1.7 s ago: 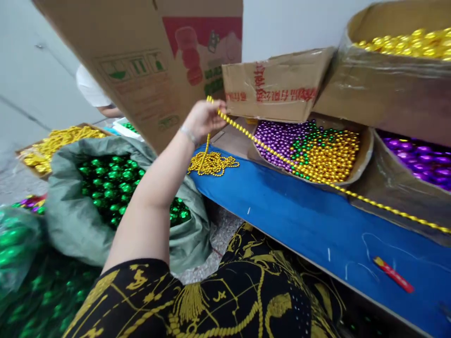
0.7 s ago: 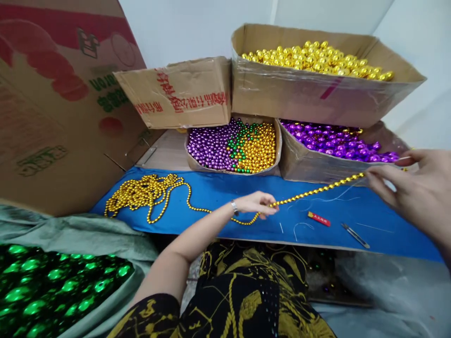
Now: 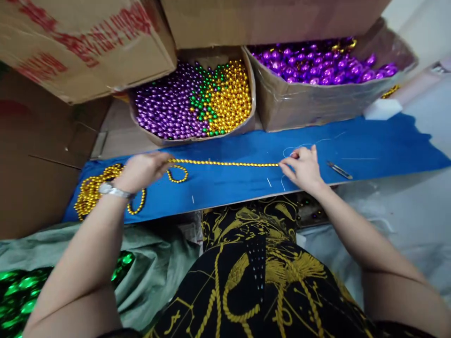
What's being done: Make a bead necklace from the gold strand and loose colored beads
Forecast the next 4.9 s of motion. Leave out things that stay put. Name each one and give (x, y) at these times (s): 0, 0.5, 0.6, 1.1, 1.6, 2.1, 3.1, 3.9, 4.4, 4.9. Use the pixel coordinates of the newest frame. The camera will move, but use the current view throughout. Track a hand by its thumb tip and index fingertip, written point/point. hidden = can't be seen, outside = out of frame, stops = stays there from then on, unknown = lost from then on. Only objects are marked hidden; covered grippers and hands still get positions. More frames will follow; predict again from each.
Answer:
long gold bead strand: (173, 161) (166, 175) (167, 173) (166, 176) (165, 176) stops
left hand: (174, 162)/(173, 158) (197, 189)/(196, 184) (195, 184)/(194, 180) (186, 196)/(187, 194) (191, 197)/(190, 197) (192, 196)/(193, 196) (189, 193)/(191, 192) (203, 173)/(203, 174) stops
right hand: (282, 162)/(281, 161) (289, 171)/(288, 171) (290, 169)/(289, 169) (273, 181)/(274, 182) (273, 181)/(274, 182) (272, 180)/(275, 182) (272, 177)/(275, 178) (287, 134)/(288, 129) (224, 165)/(224, 164) (249, 157)/(250, 160)

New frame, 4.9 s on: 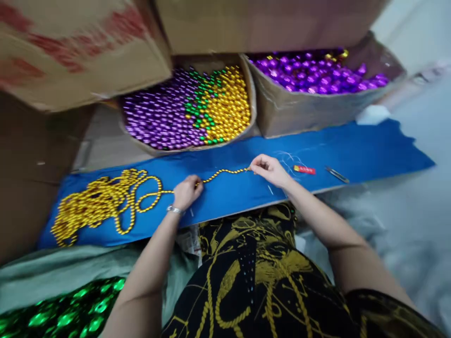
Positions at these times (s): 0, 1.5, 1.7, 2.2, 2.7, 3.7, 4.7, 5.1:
long gold bead strand: (159, 192) (93, 204) (86, 206) (109, 197) (103, 199) (89, 206) (97, 201) (103, 199)
short gold bead strand on white thread: hidden (272, 159) (275, 157) (285, 151) stops
metal thread snips: (338, 175) hidden hidden hidden (338, 173) (237, 171) (254, 155) (247, 167)
left hand: (201, 183)/(201, 183) (136, 183)/(137, 184) (127, 173)/(127, 176) (187, 179)/(184, 182) (189, 182)/(186, 187) (178, 183)/(176, 189) (181, 166)/(181, 169) (218, 160)/(222, 160)
right hand: (252, 167)/(252, 169) (273, 148)/(272, 150) (282, 142)/(280, 142) (321, 162)/(319, 161) (337, 176)/(337, 171) (238, 175)/(237, 166) (258, 154)/(253, 148) (253, 167)/(247, 165)

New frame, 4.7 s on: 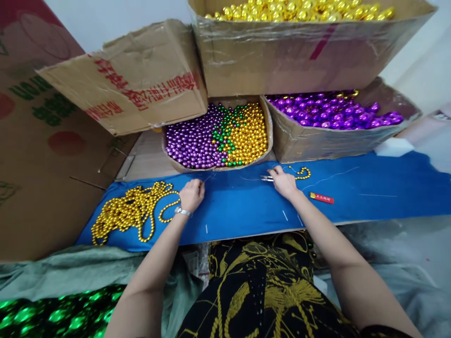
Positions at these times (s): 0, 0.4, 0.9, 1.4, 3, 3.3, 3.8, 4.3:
long gold bead strand: (133, 208) (153, 200) stops
short gold bead strand on white thread: (302, 175) (302, 175) (291, 187) (284, 188) (297, 200) (294, 196) (286, 191) (282, 191)
metal thread snips: (268, 178) (264, 190) outside (398, 252) (389, 246) (392, 212) (342, 194) (350, 199)
left hand: (202, 183)/(201, 186) (236, 182)/(239, 181) (319, 170)/(314, 172) (328, 217)/(323, 219) (314, 192)/(306, 195) (306, 185)/(299, 191) (284, 180)/(279, 187) (280, 184)/(277, 186)
right hand: (272, 178)/(268, 172) (267, 190)/(261, 187) (403, 176)/(395, 169) (387, 241)/(371, 237) (382, 234)/(377, 237) (374, 208)/(379, 206) (337, 198)/(341, 192) (380, 196)/(374, 193)

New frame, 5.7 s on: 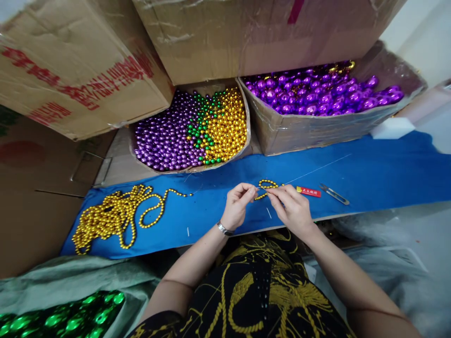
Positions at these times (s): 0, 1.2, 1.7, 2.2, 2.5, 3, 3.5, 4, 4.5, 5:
short gold bead strand on white thread: (267, 185) (267, 185) (268, 185) (267, 185) (266, 191) (328, 156) (331, 161) (329, 151) (306, 160) (308, 155)
long thin beading needle: (271, 191) (272, 191) (271, 191) (277, 200) (306, 174) hidden outside (274, 149) (251, 160) (233, 169)
left hand: (256, 189)/(256, 191) (259, 190)/(259, 192) (260, 190)/(260, 190) (260, 182)/(261, 183) (267, 176)/(268, 176) (261, 164)/(262, 169) (263, 194)/(258, 196) (218, 149)/(221, 151) (217, 155)/(223, 153) (204, 156)/(206, 153)
right hand: (271, 196)/(265, 191) (270, 196)/(264, 191) (269, 196)/(262, 193) (272, 195)/(261, 191) (273, 178)/(266, 175) outside/(413, 6) (390, 39)/(359, 57) (282, 167)/(276, 168) (265, 176)/(261, 173) (251, 181)/(246, 178)

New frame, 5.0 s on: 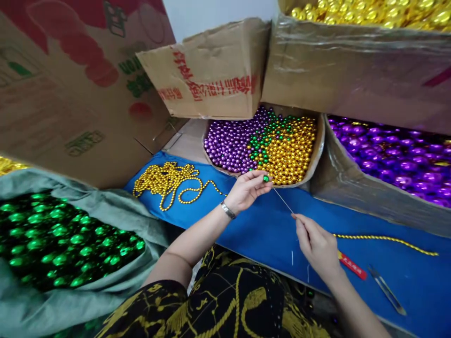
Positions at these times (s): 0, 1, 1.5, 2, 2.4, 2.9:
short gold bead strand on white thread: (386, 238) (393, 239) (428, 242) (432, 241) (437, 239) (418, 238)
long thin beading needle: (284, 201) (290, 206) (324, 206) (334, 208) (337, 206) (323, 203)
small green bead: (266, 178) (280, 189) (335, 223) (346, 227) (350, 224) (334, 219)
left hand: (264, 177)/(266, 174) (281, 190)/(280, 183) (390, 161)/(389, 159) (378, 178)/(375, 171) (391, 149)/(388, 152) (420, 153)/(409, 157)
right hand: (297, 223)/(292, 216) (304, 228)/(297, 219) (341, 234)/(330, 226) (353, 238)/(342, 229) (356, 233)/(346, 228) (342, 230)/(332, 222)

